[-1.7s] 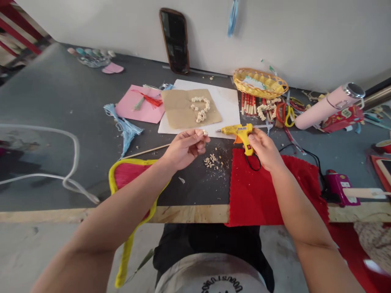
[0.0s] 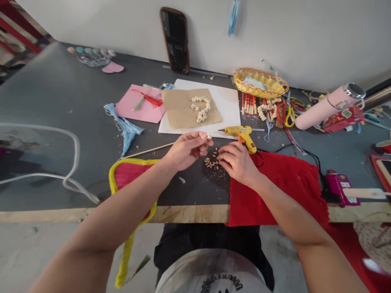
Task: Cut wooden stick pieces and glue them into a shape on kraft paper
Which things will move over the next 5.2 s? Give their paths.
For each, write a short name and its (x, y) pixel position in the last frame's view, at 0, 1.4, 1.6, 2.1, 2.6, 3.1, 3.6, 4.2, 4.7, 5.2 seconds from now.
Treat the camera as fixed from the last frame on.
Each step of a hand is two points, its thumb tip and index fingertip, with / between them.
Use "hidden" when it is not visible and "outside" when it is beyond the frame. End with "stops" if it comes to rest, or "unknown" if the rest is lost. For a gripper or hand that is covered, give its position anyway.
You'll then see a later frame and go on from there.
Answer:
small cluster of wooden stick pieces: (209, 137) (222, 157) stops
left hand: (209, 138)/(207, 141) (223, 156)/(222, 160) (223, 156)/(222, 160) (223, 157)/(222, 159) (223, 156)/(222, 160) (224, 161)/(221, 165) stops
right hand: (219, 160)/(217, 161) (225, 157)/(223, 159) (225, 157)/(224, 159) (226, 158)/(225, 159) (227, 158)/(227, 155) (225, 162)/(222, 160) (223, 164)/(222, 158) stops

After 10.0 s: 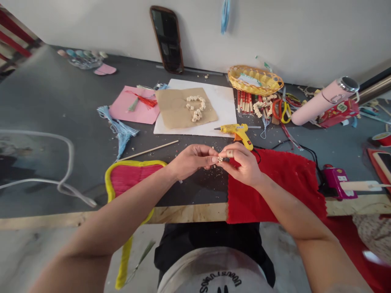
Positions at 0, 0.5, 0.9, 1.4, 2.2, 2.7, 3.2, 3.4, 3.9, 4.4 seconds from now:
small cluster of wooden stick pieces: (220, 160) (231, 148) (225, 153) (220, 157) stops
right hand: (220, 162)/(219, 157) (231, 152)/(231, 147) (225, 157)/(226, 153) (220, 162)/(222, 157) stops

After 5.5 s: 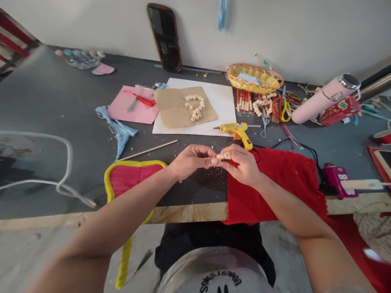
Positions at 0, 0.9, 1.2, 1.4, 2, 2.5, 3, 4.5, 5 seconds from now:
right hand: (217, 163)/(217, 160) (217, 162)/(217, 160) (217, 162)/(217, 156) (219, 160)/(218, 156) (219, 161)/(216, 155) (217, 163)/(217, 155) (217, 161)/(216, 159) (220, 159)/(218, 154) (227, 153)/(224, 156)

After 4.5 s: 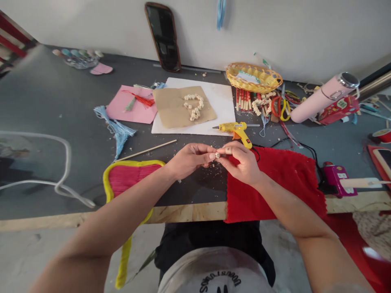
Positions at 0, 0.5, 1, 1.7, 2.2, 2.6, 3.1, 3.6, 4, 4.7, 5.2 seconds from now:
right hand: (219, 159)/(217, 153) (226, 152)/(223, 155) (219, 162)/(215, 155) (218, 160)/(218, 154) (219, 161)/(218, 156) (219, 161)/(218, 156) (219, 162)/(217, 157) (219, 163)/(217, 157) (219, 163)/(216, 157) (217, 165)/(221, 161) (219, 163)/(218, 157)

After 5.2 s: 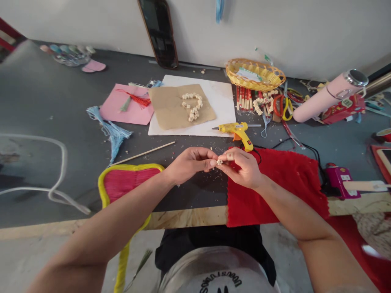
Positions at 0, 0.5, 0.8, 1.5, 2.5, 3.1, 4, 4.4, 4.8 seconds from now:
small cluster of wooden stick pieces: (219, 162) (219, 162) (219, 162) (215, 168) (231, 151) (219, 160) (227, 151) (221, 156) (219, 158)
left hand: (220, 163)/(218, 163) (220, 164)/(217, 164) (220, 163)/(218, 163) (218, 162)/(220, 160) (216, 152)/(212, 157) (221, 163)/(217, 168) (218, 154)/(211, 166) (219, 159)/(219, 159) (221, 163)/(220, 163)
right hand: (219, 167)/(219, 161) (218, 166)/(219, 161) (219, 165)/(218, 162) (215, 170)/(214, 169) (230, 155)/(230, 147) (220, 166)/(218, 158) (229, 153)/(224, 151) (224, 158)/(220, 155) (222, 162)/(220, 160)

